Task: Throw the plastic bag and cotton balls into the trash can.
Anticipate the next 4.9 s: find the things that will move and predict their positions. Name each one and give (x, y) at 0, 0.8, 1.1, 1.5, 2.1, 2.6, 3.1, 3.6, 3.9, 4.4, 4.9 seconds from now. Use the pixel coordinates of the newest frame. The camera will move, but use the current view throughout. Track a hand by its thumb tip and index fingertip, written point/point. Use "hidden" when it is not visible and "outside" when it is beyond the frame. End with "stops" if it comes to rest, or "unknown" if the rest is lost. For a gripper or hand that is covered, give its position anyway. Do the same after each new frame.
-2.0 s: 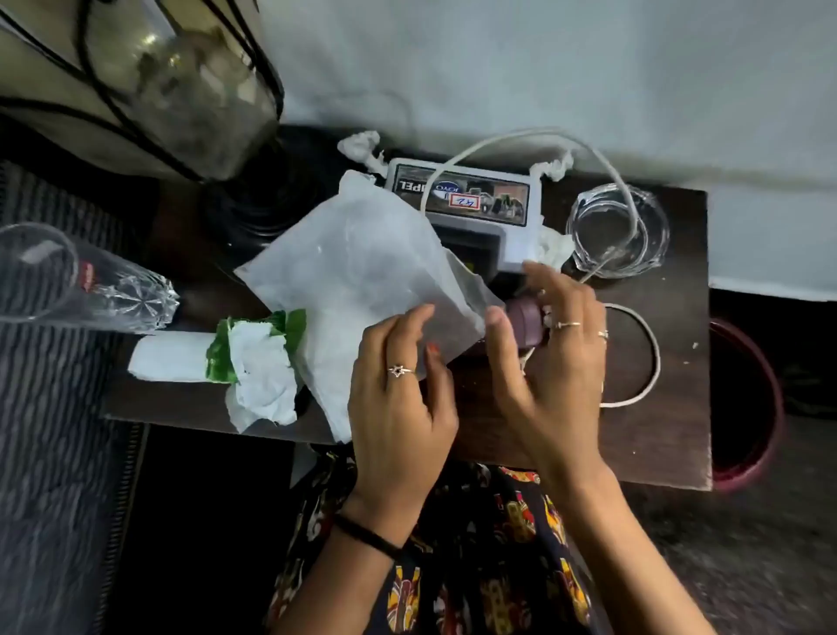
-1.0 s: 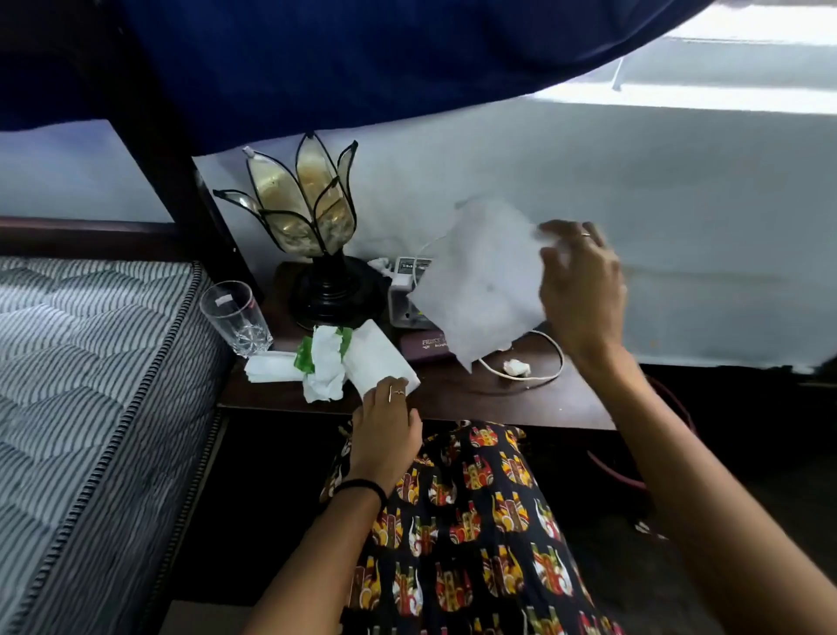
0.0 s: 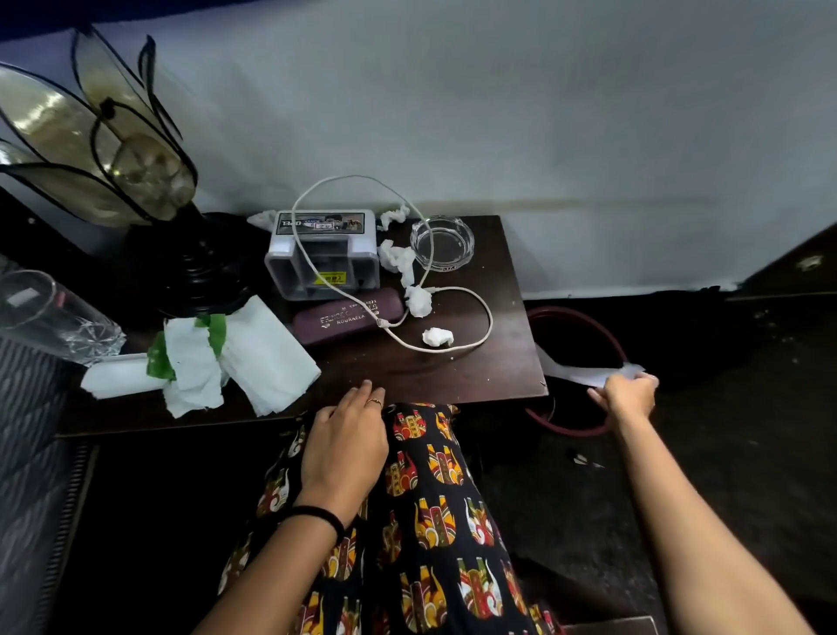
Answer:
translucent white plastic bag: (582, 373) (565, 388) (558, 395) (548, 403) stops
white cotton ball: (437, 338) (433, 334) (451, 315) (579, 320) hidden hidden hidden hidden hidden hidden hidden
white cotton ball: (398, 259) (398, 259) (398, 259) (398, 259) (398, 259) (398, 259) (398, 259) (398, 259) (398, 259) (398, 259) (394, 277)
right hand: (613, 387)/(630, 375) (422, 342)/(424, 327) (450, 325)/(441, 321) (570, 326)/(567, 315) (453, 329)/(442, 288) (435, 317)/(411, 298) (544, 306)/(538, 308) (565, 320)/(558, 314) (484, 302)/(473, 287) (420, 280)/(388, 239) (413, 279)/(406, 276)

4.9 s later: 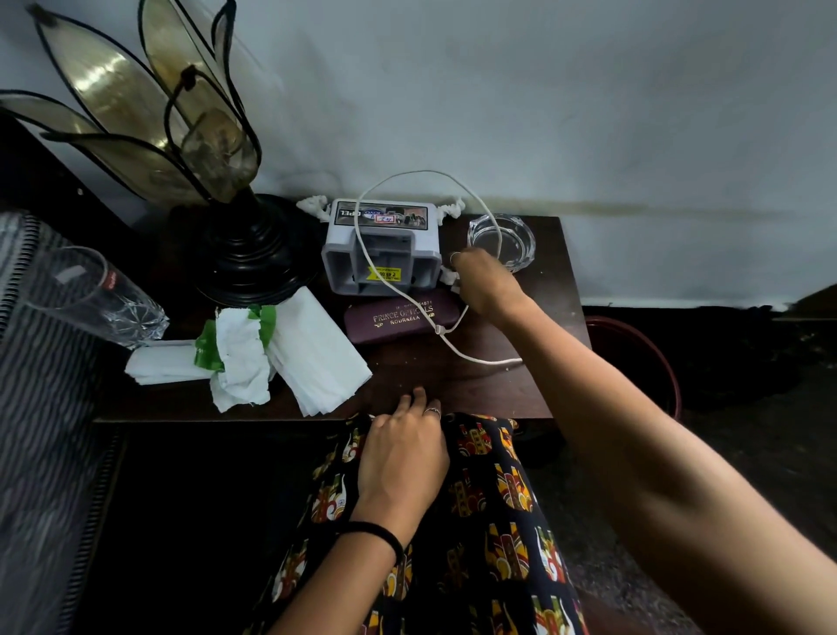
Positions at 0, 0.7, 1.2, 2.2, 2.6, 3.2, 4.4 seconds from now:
white cotton ball: (449, 276) (606, 326) (625, 339) hidden hidden hidden hidden
white cotton ball: (451, 209) (451, 209) (451, 209) (451, 209) (450, 207) (467, 190) hidden
left hand: (432, 417)/(435, 390) (435, 416)/(436, 387) (434, 416)/(436, 388) (433, 410)/(438, 386) (427, 439)/(431, 419) (430, 411)/(436, 386) (429, 406)/(419, 375)
right hand: (470, 281)/(462, 276) (601, 332)/(609, 331) (629, 344)/(625, 345) (522, 220)/(515, 200) (456, 212)/(445, 196) (469, 193)/(465, 187) (597, 218)/(587, 216)

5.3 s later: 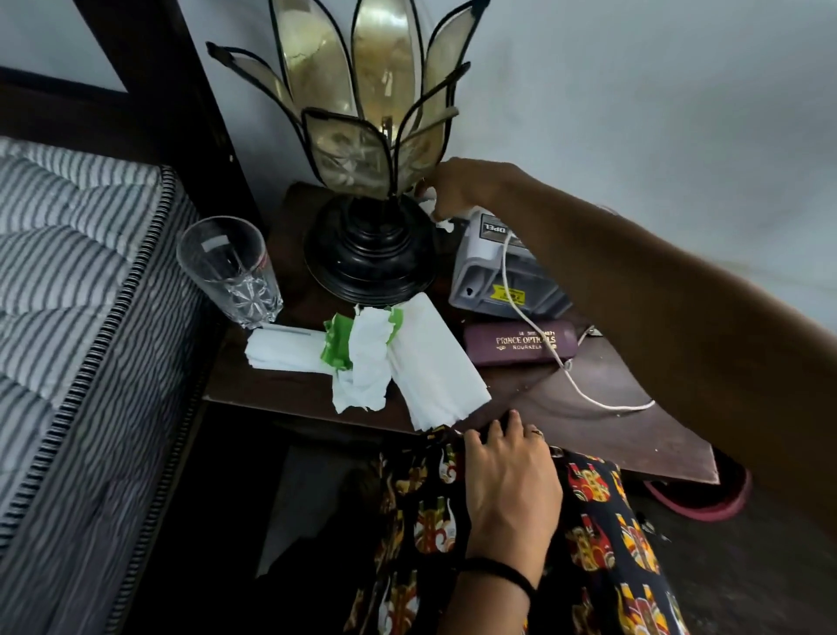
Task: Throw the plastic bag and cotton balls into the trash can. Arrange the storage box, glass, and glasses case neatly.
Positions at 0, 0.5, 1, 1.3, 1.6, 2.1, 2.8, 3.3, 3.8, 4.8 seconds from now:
white cotton ball: (430, 204) (448, 195) (468, 184) (610, 191) (830, 227) (797, 438) hidden hidden hidden hidden
gray plastic storage box: (500, 272) (500, 272) (500, 272) (500, 272) (500, 272) (500, 272) (500, 272) (500, 272) (516, 268) (534, 234)
left hand: (537, 441)/(525, 418) (539, 443)/(522, 415) (533, 446)/(522, 421) (531, 447)/(521, 413) (537, 452)/(524, 437) (535, 449)/(518, 431) (537, 447)/(520, 415) (522, 451)/(519, 454) (521, 442)/(521, 452) (523, 446)/(523, 421)
right hand: (441, 217)/(429, 203) (451, 230)/(445, 220) (461, 170)/(465, 162) (585, 195)/(606, 183) (783, 228)/(808, 221) (792, 414)/(786, 411) (766, 391)/(754, 384) (583, 319)/(611, 270) (569, 305)/(568, 269) (591, 222)/(588, 239)

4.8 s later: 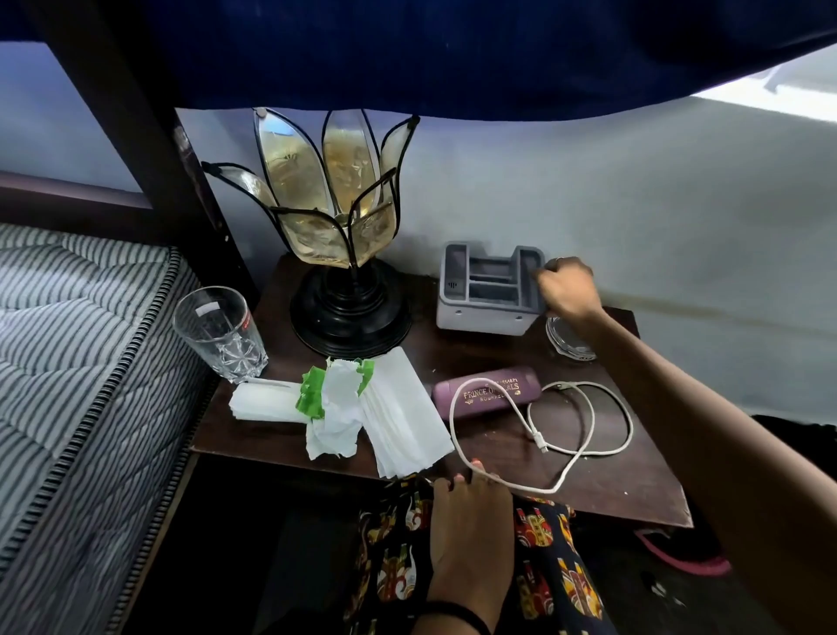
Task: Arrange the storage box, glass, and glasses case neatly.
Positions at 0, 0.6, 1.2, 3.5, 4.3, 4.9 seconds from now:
clear drinking glass: (222, 335) (222, 335) (222, 335) (317, 338) (618, 299) (603, 310)
left hand: (485, 488)/(489, 465) (485, 482)/(491, 465) (486, 485)/(490, 470) (435, 479)/(437, 474) (486, 470)/(474, 447) (500, 471)/(489, 443)
right hand: (540, 277)/(539, 292) (486, 321)/(494, 279) (490, 304)/(487, 272) (337, 374)/(348, 362) (627, 321)/(641, 317) (603, 320)/(616, 317)

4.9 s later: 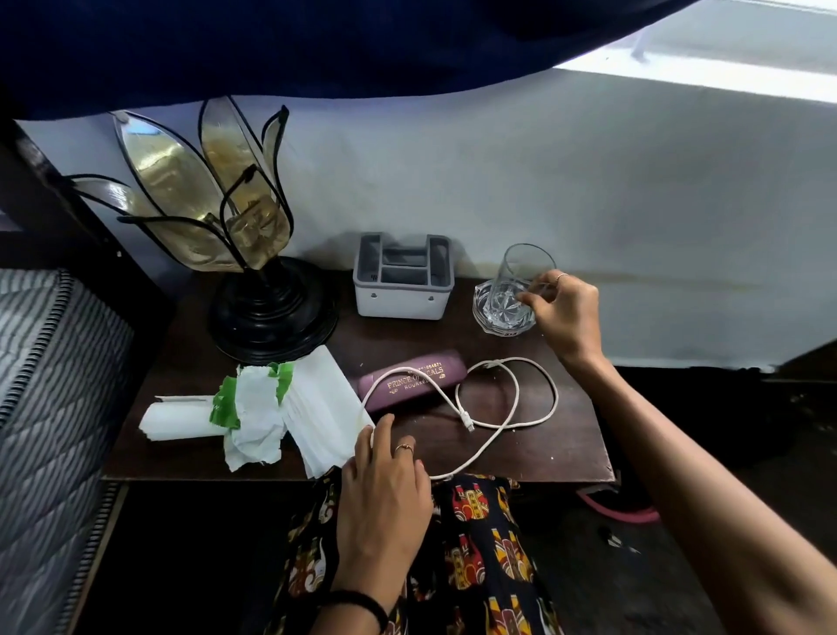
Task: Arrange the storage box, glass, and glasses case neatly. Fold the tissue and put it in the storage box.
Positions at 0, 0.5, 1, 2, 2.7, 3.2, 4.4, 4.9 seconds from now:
maroon glasses case: (412, 378) (412, 378) (412, 378) (403, 379) (448, 333) stops
white tissue: (324, 410) (324, 410) (324, 410) (324, 410) (324, 410) (324, 410) (362, 319) (388, 416)
left hand: (421, 456)/(413, 429) (420, 457)/(410, 431) (427, 458)/(417, 434) (408, 463)/(396, 442) (419, 465)/(406, 444) (392, 469)/(384, 448) (352, 448)/(348, 424) (353, 403)/(382, 399)
right hand: (516, 296)/(529, 291) (478, 332)/(553, 294) (475, 311)/(547, 290) (442, 387)/(425, 347) (470, 359)/(470, 311) (376, 378)/(373, 357) (370, 348)/(373, 339) (413, 408)/(408, 404)

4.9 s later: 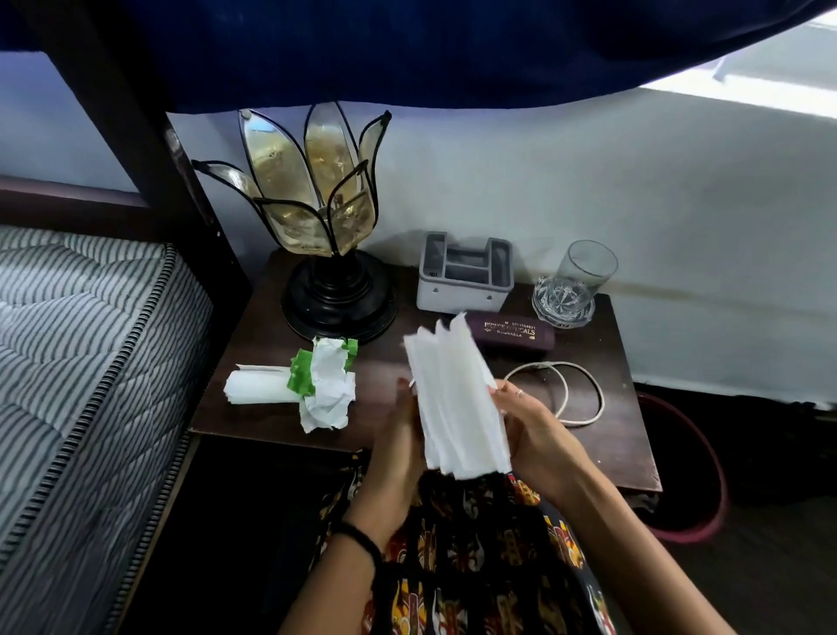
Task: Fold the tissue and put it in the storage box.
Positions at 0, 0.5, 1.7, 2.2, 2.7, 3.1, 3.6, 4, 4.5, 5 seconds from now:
white tissue: (458, 397) (450, 438) (449, 386) (535, 247) (505, 248) (508, 246) stops
torn green and white wrapper: (324, 382) (324, 382) (324, 382) (324, 382) (324, 382) (324, 382) (322, 385) (416, 321) (691, 429) (708, 477)
left hand: (424, 383)/(447, 383) (434, 408)/(441, 395) (425, 383)/(429, 375) (418, 379)/(413, 369) (413, 381)/(413, 372) (394, 385)/(401, 378) (383, 394)/(394, 386) (385, 393)/(396, 386) (402, 394)/(417, 389) (415, 392)/(430, 389)
right hand: (480, 392)/(472, 390) (465, 438)/(468, 414) (475, 404)/(473, 382) (566, 244)/(552, 229) (523, 238)/(513, 212) (484, 246)/(480, 214) (328, 380)/(338, 349) (431, 316)/(424, 303) (679, 408)/(692, 400) (750, 476)/(726, 472)

